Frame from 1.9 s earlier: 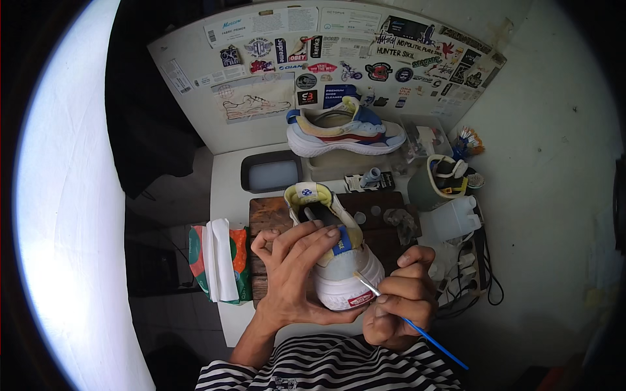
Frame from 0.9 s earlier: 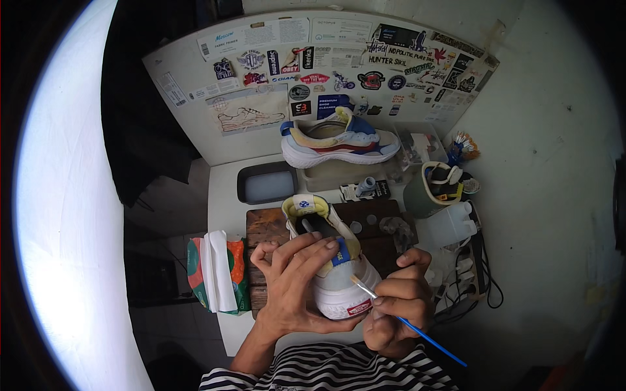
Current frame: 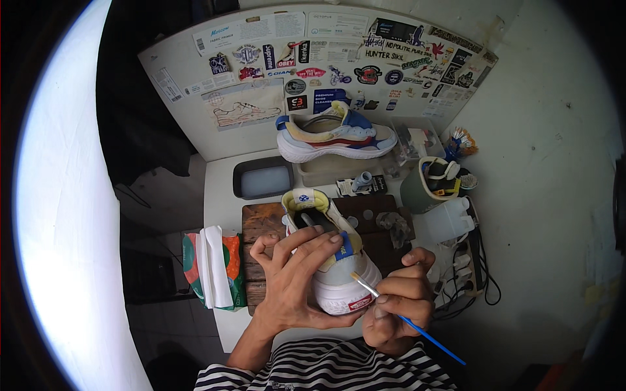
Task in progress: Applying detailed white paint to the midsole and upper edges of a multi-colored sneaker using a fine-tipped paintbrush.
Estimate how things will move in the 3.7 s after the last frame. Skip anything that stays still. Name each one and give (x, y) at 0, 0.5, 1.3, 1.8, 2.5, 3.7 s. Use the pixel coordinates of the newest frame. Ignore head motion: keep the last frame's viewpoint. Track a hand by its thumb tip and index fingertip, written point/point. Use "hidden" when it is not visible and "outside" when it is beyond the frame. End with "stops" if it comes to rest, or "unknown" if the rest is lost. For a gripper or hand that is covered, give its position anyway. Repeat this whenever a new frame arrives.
multi-colored sneaker: (335, 253) (308, 262) (303, 299) (304, 292) (313, 300) (319, 309)
blue-handled paintbrush: (407, 321) (446, 241) (373, 212) (394, 211) (446, 289) (433, 291)
left hand: (359, 305)/(338, 239) (327, 321)/(299, 244) (306, 306)/(297, 262) (277, 333)/(311, 255) (281, 350)/(346, 255) (289, 353)/(358, 263)
right hand: (383, 307)/(385, 298) (433, 239)/(433, 233) (361, 221)/(363, 217) (379, 218)/(379, 212) (405, 306)/(414, 293) (383, 308)/(387, 304)

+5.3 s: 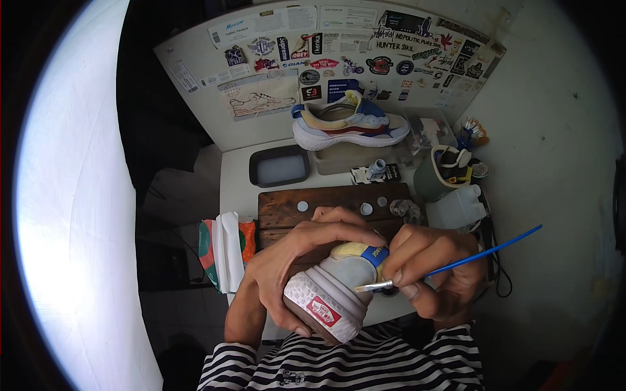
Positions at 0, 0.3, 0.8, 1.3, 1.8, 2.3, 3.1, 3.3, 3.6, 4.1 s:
blue-handled paintbrush: (450, 266) (447, 264) (449, 263) (450, 264) (450, 264) (452, 259) (453, 265) (455, 264) (457, 285) (461, 275)

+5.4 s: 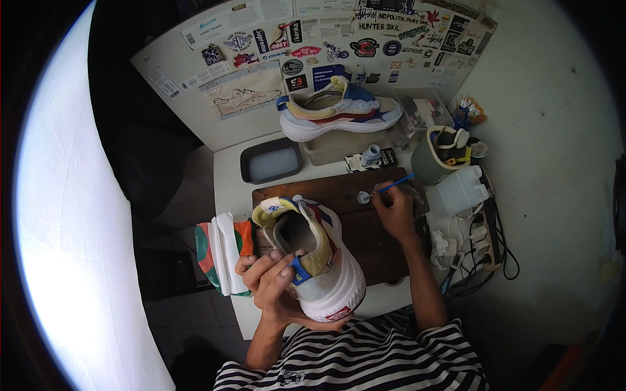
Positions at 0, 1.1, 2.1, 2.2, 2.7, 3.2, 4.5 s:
blue-handled paintbrush: (388, 187) (417, 268) (417, 266) (416, 270) (416, 273) (418, 263) (421, 286)
left hand: (321, 279)/(287, 269) (346, 294)/(297, 273) (328, 277)/(294, 270) (327, 277)/(295, 269) (342, 290)/(297, 271) (343, 288)/(298, 270) (346, 287)/(303, 267)
right hand: (376, 194)/(378, 191) (380, 281)/(388, 270) (381, 277)/(388, 267) (379, 281)/(385, 270) (375, 287)/(383, 274) (379, 274)/(386, 264) (375, 293)/(378, 284)

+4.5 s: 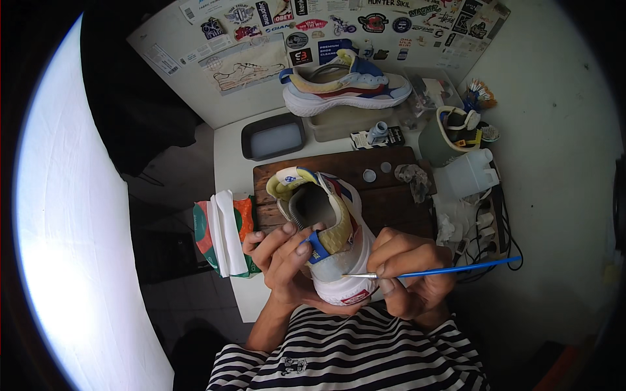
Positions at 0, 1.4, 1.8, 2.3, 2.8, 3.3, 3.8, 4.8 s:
blue-handled paintbrush: (432, 272) (429, 227) (423, 233) (414, 167) (396, 164) (437, 177) (442, 257) (435, 255)
left hand: (350, 270)/(305, 247) (327, 256)/(288, 248) (334, 263)/(290, 249) (326, 263)/(282, 252) (330, 268)/(283, 252) (349, 273)/(301, 247) (342, 252)/(311, 237) (362, 280)/(313, 240)
right hand: (383, 277)/(387, 268) (388, 241)/(394, 232) (383, 251)/(390, 240) (392, 175)/(394, 174) (382, 170)/(386, 168) (415, 176)/(417, 174) (406, 266)/(416, 247) (394, 260)/(404, 247)

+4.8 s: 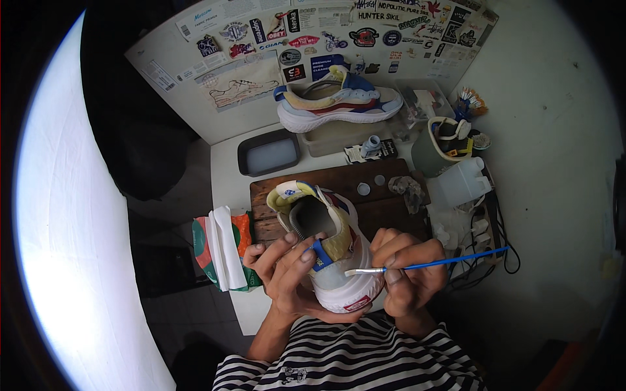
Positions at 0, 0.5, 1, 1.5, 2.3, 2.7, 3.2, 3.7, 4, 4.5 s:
multi-colored sneaker: (330, 245) (329, 245) (328, 246) (326, 245) (328, 247) (328, 246) (319, 252) (315, 253) (315, 252) (321, 249)
blue-handled paintbrush: (427, 265) (436, 254) (427, 285) (428, 247) (434, 255) (428, 261) (426, 197) (392, 177) (389, 176) (429, 193)
left hand: (359, 291)/(310, 254) (334, 265)/(299, 254) (360, 290)/(308, 255) (326, 264)/(296, 254) (324, 263)/(296, 256) (337, 273)/(300, 256) (340, 291)/(286, 269) (324, 283)/(274, 268) (322, 281)/(275, 269) (345, 291)/(297, 262)
right hand: (388, 271)/(397, 259) (400, 260)/(407, 246) (376, 284)/(386, 272) (393, 257)/(399, 244) (393, 261)/(401, 249) (383, 269)/(392, 259) (409, 204)/(411, 195) (377, 184)/(381, 181) (374, 184)/(379, 182) (410, 194)/(412, 190)

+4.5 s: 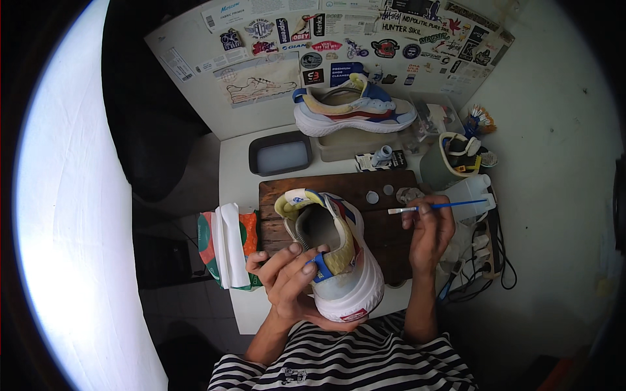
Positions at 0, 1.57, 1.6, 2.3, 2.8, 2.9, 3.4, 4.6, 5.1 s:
multi-colored sneaker: (333, 254) (338, 251) (338, 251) (337, 252) (337, 252) (338, 252) (340, 252) (344, 249) (347, 248)
blue-handled paintbrush: (437, 206) (433, 255) (435, 257) (429, 246) (428, 248) (434, 249) (433, 258) (445, 276) (447, 287)
left hand: (352, 296)/(308, 265) (364, 298)/(318, 261) (365, 299)/(318, 261) (361, 298)/(312, 261) (363, 299)/(315, 261) (363, 299)/(316, 260) (341, 274)/(312, 259) (368, 298)/(330, 254) (365, 282)/(334, 254)
right hand: (419, 206)/(421, 202) (404, 262)/(408, 252) (404, 263)/(410, 253) (406, 254)/(407, 246) (401, 255)/(404, 247) (407, 257)/(409, 250) (396, 265)/(403, 256) (403, 277)/(415, 265) (407, 283)/(418, 271)

